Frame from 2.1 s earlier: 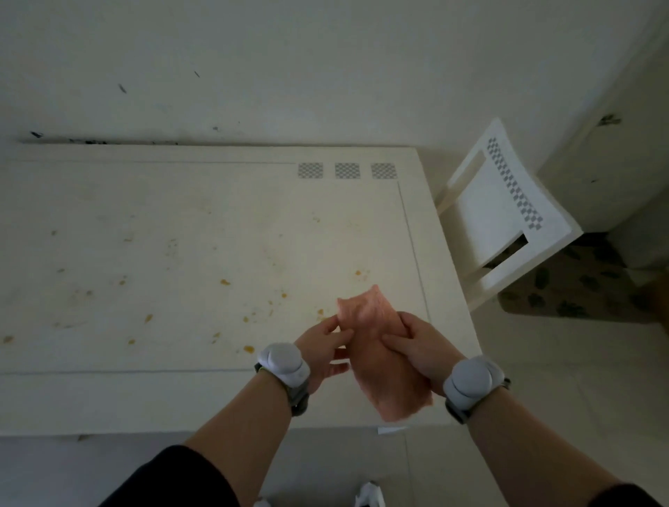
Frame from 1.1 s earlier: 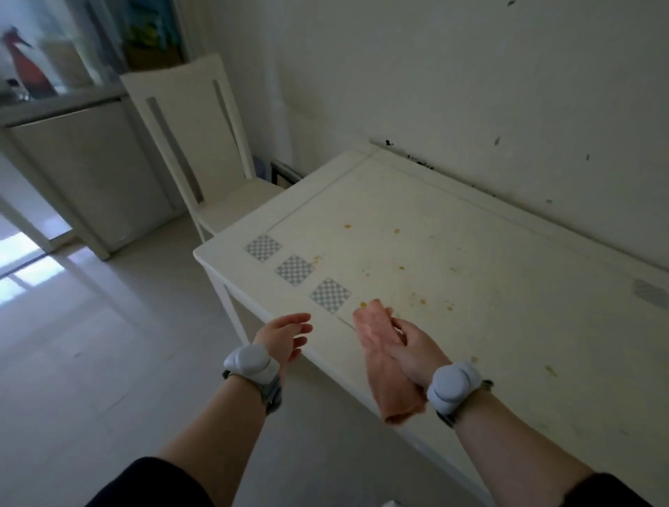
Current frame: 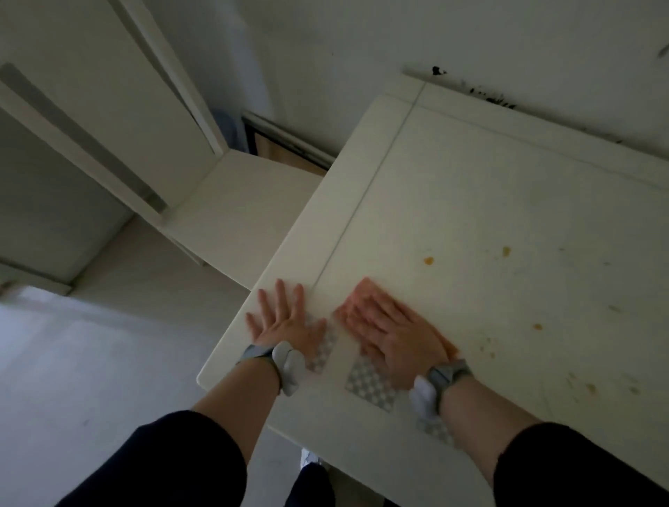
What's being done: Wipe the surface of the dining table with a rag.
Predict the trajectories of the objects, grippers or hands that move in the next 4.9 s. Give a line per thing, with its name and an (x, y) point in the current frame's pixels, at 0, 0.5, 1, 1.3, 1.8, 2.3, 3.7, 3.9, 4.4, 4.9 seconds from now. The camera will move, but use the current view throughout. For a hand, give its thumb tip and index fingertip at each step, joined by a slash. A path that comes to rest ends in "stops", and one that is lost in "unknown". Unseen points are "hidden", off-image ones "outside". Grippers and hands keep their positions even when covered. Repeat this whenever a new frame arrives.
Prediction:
pink rag: (392, 329) (349, 356) (375, 371) (425, 367) (471, 239) (480, 210) (470, 195) (433, 195) (482, 231) (525, 266)
left hand: (317, 317)/(296, 283) (321, 310)/(300, 283) (331, 317)/(300, 282) (372, 282)/(352, 247) (381, 251)/(363, 224) stops
right hand: (365, 350)/(349, 324) (307, 375)/(301, 332) (336, 381)/(335, 334) (393, 400)/(379, 357) (438, 243)/(441, 217) (452, 217)/(448, 189) (451, 184)/(469, 156) (411, 203)/(398, 178) (461, 220)/(480, 191) (499, 253)/(518, 233)

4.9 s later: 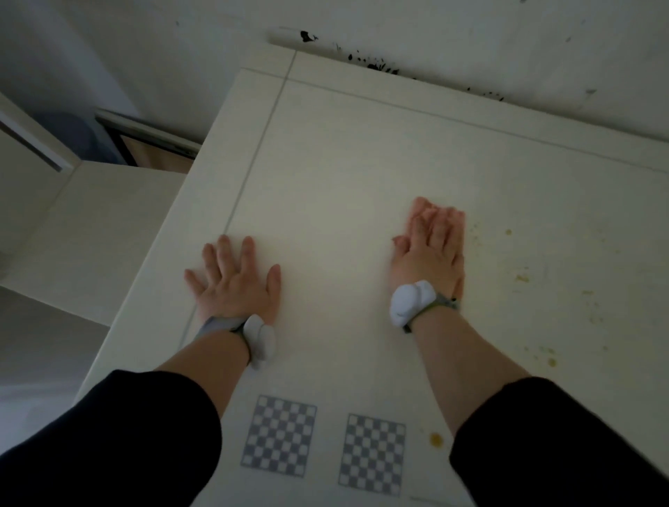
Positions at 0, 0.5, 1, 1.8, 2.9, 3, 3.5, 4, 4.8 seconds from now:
pink rag: (432, 251) (435, 306) (381, 474) (489, 411) (468, 263) (475, 240) (480, 213) (504, 154) (533, 310)
left hand: (273, 268)/(242, 238) (274, 267)/(243, 238) (318, 324)/(295, 275) (419, 323)/(403, 281) (421, 282)/(392, 254) (423, 281)/(393, 254) (425, 282)/(393, 255) stops
right hand: (403, 242)/(418, 214) (399, 301)/(405, 266) outside/(330, 460) (452, 433)/(430, 395) (450, 279)/(426, 259) (455, 257)/(433, 238) (457, 208)/(471, 173) (476, 158)/(482, 123) (501, 316)/(490, 279)

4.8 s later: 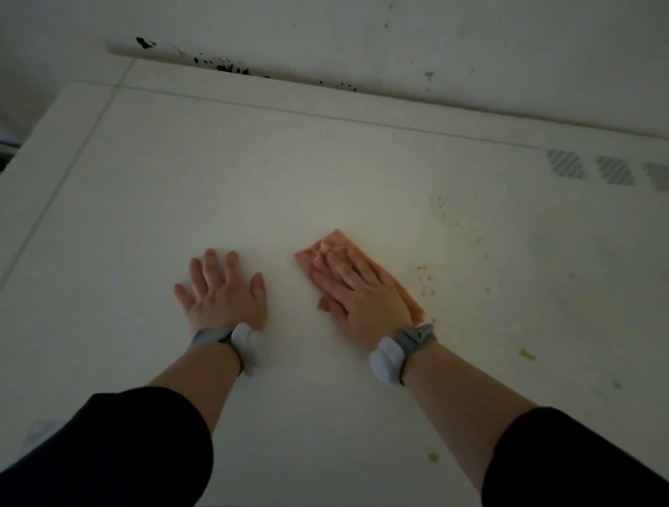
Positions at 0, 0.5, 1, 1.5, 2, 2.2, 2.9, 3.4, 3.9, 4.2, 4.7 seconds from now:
pink rag: (359, 287) (304, 414) (406, 496) (435, 423) (437, 300) (435, 236) (457, 225) (454, 181) (410, 199) (506, 172) (450, 260)
left hand: (255, 274)/(226, 252) (239, 268)/(211, 255) (339, 394)/(329, 353) (360, 349)/(355, 316) (359, 275)/(342, 258) (359, 276)/(343, 260) stops
right hand: (328, 297)/(315, 262) (265, 440)/(247, 387) outside/(346, 457) (414, 465)/(381, 425) (421, 330)/(392, 310) (413, 257)/(393, 236) (430, 239)/(415, 210) (428, 184)/(422, 153) (385, 203)/(375, 169) (481, 169)/(487, 142) (423, 265)/(420, 226)

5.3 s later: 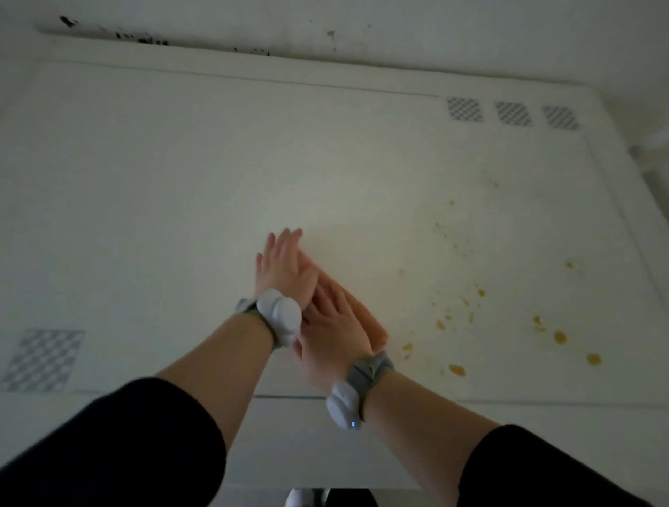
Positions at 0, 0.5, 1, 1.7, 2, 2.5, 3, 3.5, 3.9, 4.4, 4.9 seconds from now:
pink rag: (334, 308) (395, 390) (407, 275) (427, 271) (440, 201) (434, 180) (388, 175) (476, 151) (447, 196) (425, 265) (410, 405)
left hand: (307, 260)/(294, 226) (325, 304)/(322, 271) (353, 248)/(343, 227) (361, 250)/(342, 234) (356, 253)/(341, 237) (359, 253)/(342, 239) (364, 248)/(342, 240) (363, 248)/(341, 239) (363, 250)/(342, 238) (361, 250)/(342, 232) (380, 290)/(354, 267)
right hand: (290, 333)/(279, 292) (373, 438)/(340, 409) (387, 302)/(363, 281) (403, 299)/(380, 271) (416, 216)/(400, 191) (412, 200)/(394, 178) (371, 192)/(351, 167) (451, 147)/(465, 122) (428, 216)/(410, 190) (392, 274)/(390, 233) (377, 436)/(346, 398)

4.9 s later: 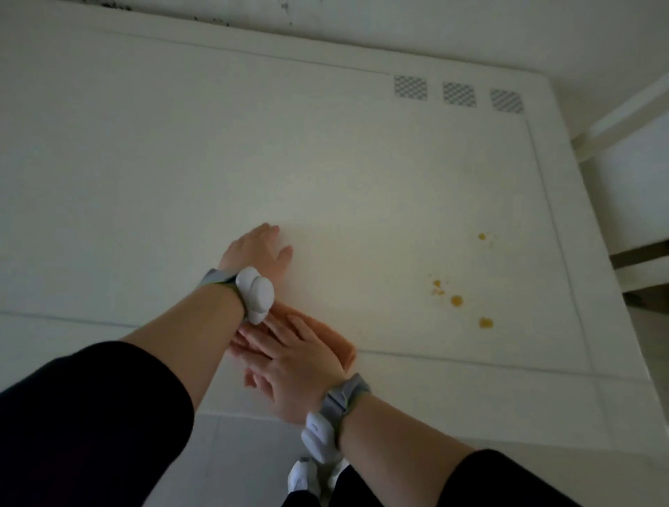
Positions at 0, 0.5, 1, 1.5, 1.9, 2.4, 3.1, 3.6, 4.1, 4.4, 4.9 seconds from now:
pink rag: (295, 347) (382, 318) (428, 355) (456, 269) (448, 189) (460, 221) (469, 184) (501, 227) (445, 327) (469, 347) (445, 357)
left hand: (288, 244)/(272, 224) (257, 304)/(255, 279) (357, 299)/(354, 264) (391, 221)/(367, 196) (388, 205)/(360, 186) (387, 204)/(362, 187) (388, 204)/(361, 186) (389, 201)/(363, 186) (383, 202)/(358, 190) (406, 250)/(383, 232) (377, 259)/(360, 237)
right hand: (257, 370)/(231, 334) (350, 307)/(364, 268) (400, 387)/(376, 351) (437, 293)/(412, 272) (432, 208)/(412, 189) (440, 241)/(421, 215) (443, 187)/(442, 155) (482, 243)/(462, 220) (413, 344)/(408, 297) (450, 373)/(426, 341) (407, 357)/(414, 310)

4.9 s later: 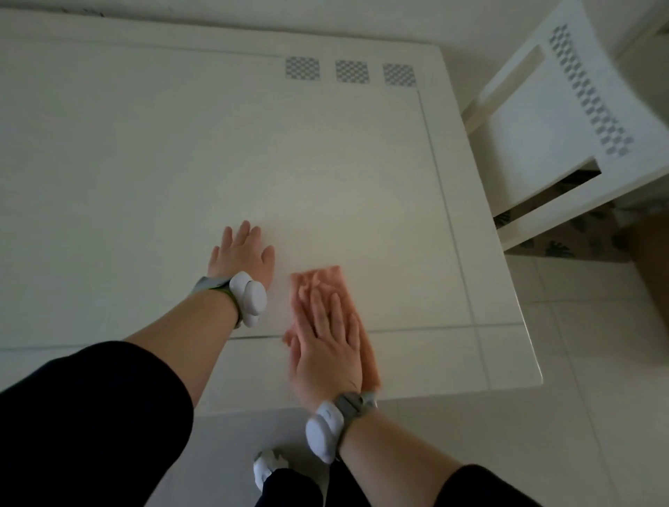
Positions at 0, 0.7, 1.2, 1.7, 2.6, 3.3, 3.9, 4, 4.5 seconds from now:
pink rag: (332, 331) (384, 184) (307, 112) (413, 90) (309, 103) (274, 239) (198, 205) (216, 186) (147, 125)
left hand: (267, 246)/(253, 225) (288, 170)/(258, 152) (286, 169)/(257, 151) (286, 168)/(257, 150) (289, 167)/(260, 148) (183, 196)/(183, 189) outside outside outside
right hand: (296, 337)/(301, 291) (367, 200)/(351, 181) (286, 122)/(270, 101) (388, 85)/(396, 63) (285, 111)/(270, 88) (242, 240)/(253, 201) (167, 216)/(159, 187) (186, 189)/(184, 160) (115, 127)/(123, 97)

